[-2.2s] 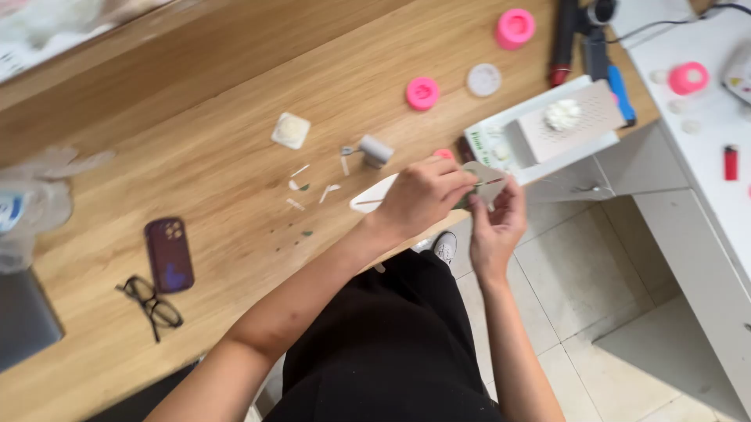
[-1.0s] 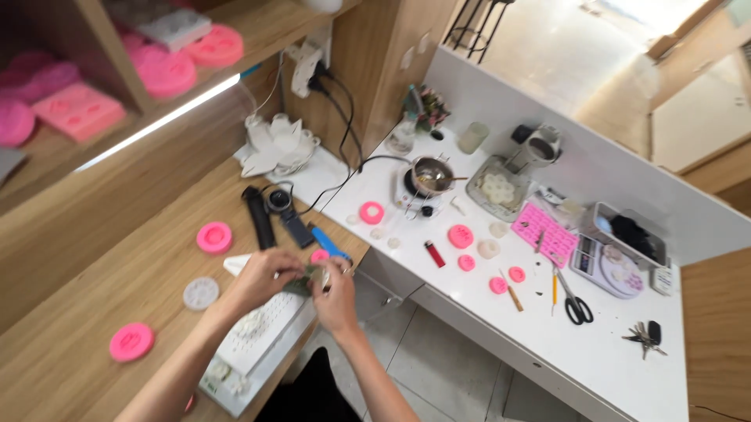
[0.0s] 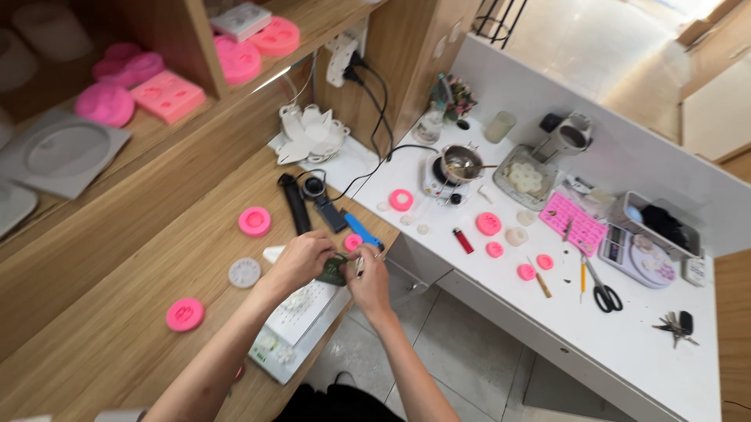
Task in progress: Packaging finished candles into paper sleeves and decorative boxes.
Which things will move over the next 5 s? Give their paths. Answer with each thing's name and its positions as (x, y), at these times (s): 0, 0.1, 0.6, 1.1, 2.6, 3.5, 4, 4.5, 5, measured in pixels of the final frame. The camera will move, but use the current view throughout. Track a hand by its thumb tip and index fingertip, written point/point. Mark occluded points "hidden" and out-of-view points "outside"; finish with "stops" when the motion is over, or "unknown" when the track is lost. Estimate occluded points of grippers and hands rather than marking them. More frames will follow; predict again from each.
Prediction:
green and white leaf-print gift box: (333, 268) (333, 269) (330, 276) (335, 279) (332, 289) (321, 284) stops
white flower-shaped candle: (292, 302) (292, 302) (292, 302) (298, 305) (193, 357) stops
left hand: (328, 254)/(331, 252) (325, 258)/(332, 254) (321, 271)/(317, 241) (314, 318)/(279, 272) (328, 281)/(328, 293) (324, 275)/(320, 266) (323, 277)/(321, 273) (322, 282)/(321, 275) (319, 282)/(318, 280)
right hand: (343, 265)/(352, 257) (345, 265)/(353, 261) (343, 269)/(347, 259) (348, 270)/(353, 261) (334, 288)/(342, 268) (338, 290)/(336, 275) (339, 283)/(344, 260) (334, 276)/(335, 271) (340, 288)/(342, 262)

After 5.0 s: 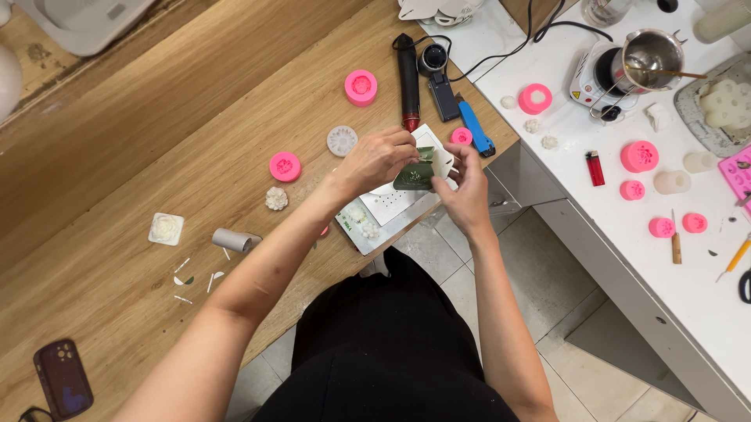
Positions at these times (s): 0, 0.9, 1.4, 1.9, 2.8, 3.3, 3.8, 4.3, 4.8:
left hand: (413, 163)/(413, 160) (416, 163)/(412, 162) (415, 157)/(410, 155) (410, 152)/(403, 150) (404, 154)/(398, 158) (399, 160)/(396, 162) (402, 161)/(396, 165) (404, 174)/(409, 152) (412, 171)/(411, 169)
right hand: (433, 177)/(445, 148) (424, 172)/(427, 151) (420, 167)/(426, 154) (419, 167)/(427, 167) (412, 166)/(417, 170) (409, 166)/(414, 165) (410, 167)/(414, 168) (418, 184)/(425, 159) (413, 185)/(420, 158)

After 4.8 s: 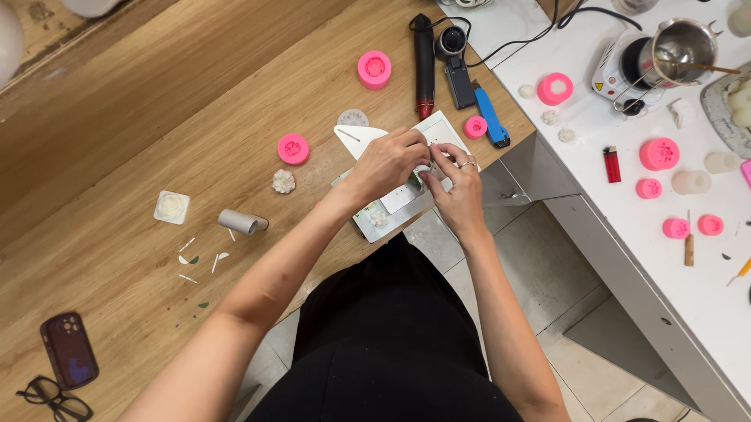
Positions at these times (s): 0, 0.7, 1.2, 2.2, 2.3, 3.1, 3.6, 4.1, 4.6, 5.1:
left hand: (421, 161)/(420, 160) (407, 165)/(410, 158) (407, 172)/(409, 165) (408, 159)/(407, 157) (409, 155)/(407, 155) (420, 177)/(424, 158) (418, 175)/(427, 159) (426, 154)/(425, 151) (427, 160)/(418, 155) (415, 171)/(408, 151)
right hand: (421, 176)/(429, 148) (418, 174)/(430, 146) (419, 170)/(431, 170) (427, 159)/(432, 146) (425, 161)/(423, 151) (425, 159)/(430, 158) (426, 162)/(426, 156) (441, 155)/(440, 159) (434, 160)/(434, 166) (462, 164)/(463, 156)

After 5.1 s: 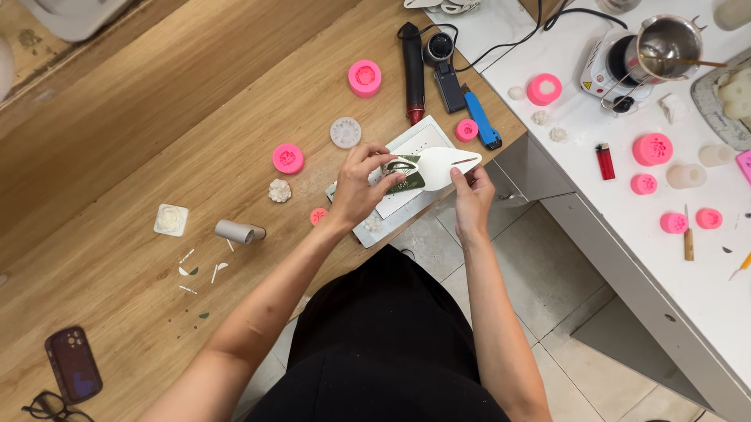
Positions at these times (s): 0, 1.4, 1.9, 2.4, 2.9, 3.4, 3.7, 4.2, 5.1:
left hand: (404, 179)/(396, 159) (410, 183)/(410, 167) (411, 181)/(412, 163) (412, 184)/(414, 165) (407, 175)/(398, 158) (403, 167)/(400, 164) (407, 175)/(406, 163) (410, 172)/(411, 165) (404, 173)/(405, 169)
right hand: (453, 170)/(454, 162) (418, 179)/(435, 147) (407, 169)/(409, 165) (408, 164)/(411, 165) (418, 168)/(414, 160) (427, 165)/(436, 153) (454, 176)/(461, 173) (422, 174)/(429, 160) (422, 177)/(420, 146)

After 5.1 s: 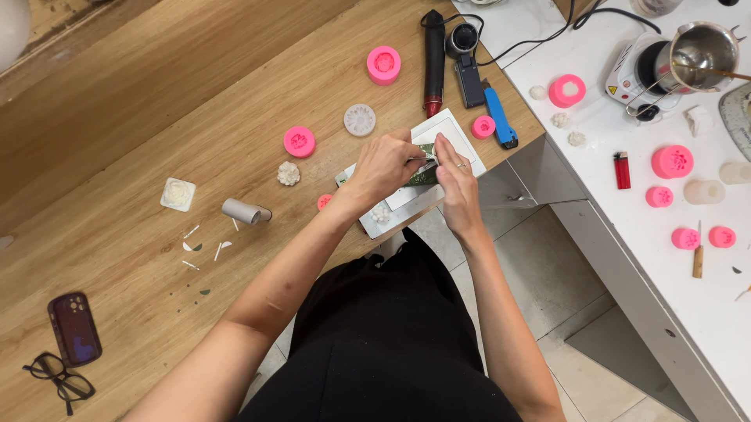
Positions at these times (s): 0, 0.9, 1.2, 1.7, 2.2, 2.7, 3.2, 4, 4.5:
green and white leaf-print gift box: (422, 164) (414, 176) (411, 172) (423, 160) (428, 164) (428, 161) (424, 173) (669, 255) outside
left hand: (420, 163)/(421, 159) (411, 155)/(407, 155) (404, 154)/(400, 154) (408, 173)/(414, 146) (418, 179)/(417, 143) (412, 164)/(405, 138) (410, 155)/(416, 141) (707, 282)/(731, 221) outside
right hand: (438, 169)/(438, 138) (419, 168)/(426, 163) (419, 168)/(426, 171) (424, 173)/(439, 145) (427, 169)/(444, 137) (433, 171)/(453, 138) (443, 167)/(446, 146) (732, 283)/(716, 252) outside

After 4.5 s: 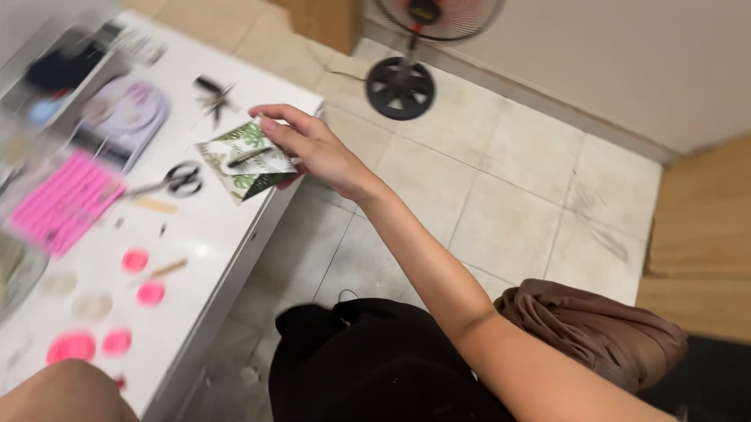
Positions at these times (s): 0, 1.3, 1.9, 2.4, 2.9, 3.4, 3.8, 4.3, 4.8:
green and white leaf-print gift box: (248, 161) outside outside outside outside outside outside outside outside
left hand: (297, 210)/(282, 179) outside outside outside outside outside outside outside outside
right hand: (265, 120)/(248, 113) outside outside outside outside outside outside outside outside

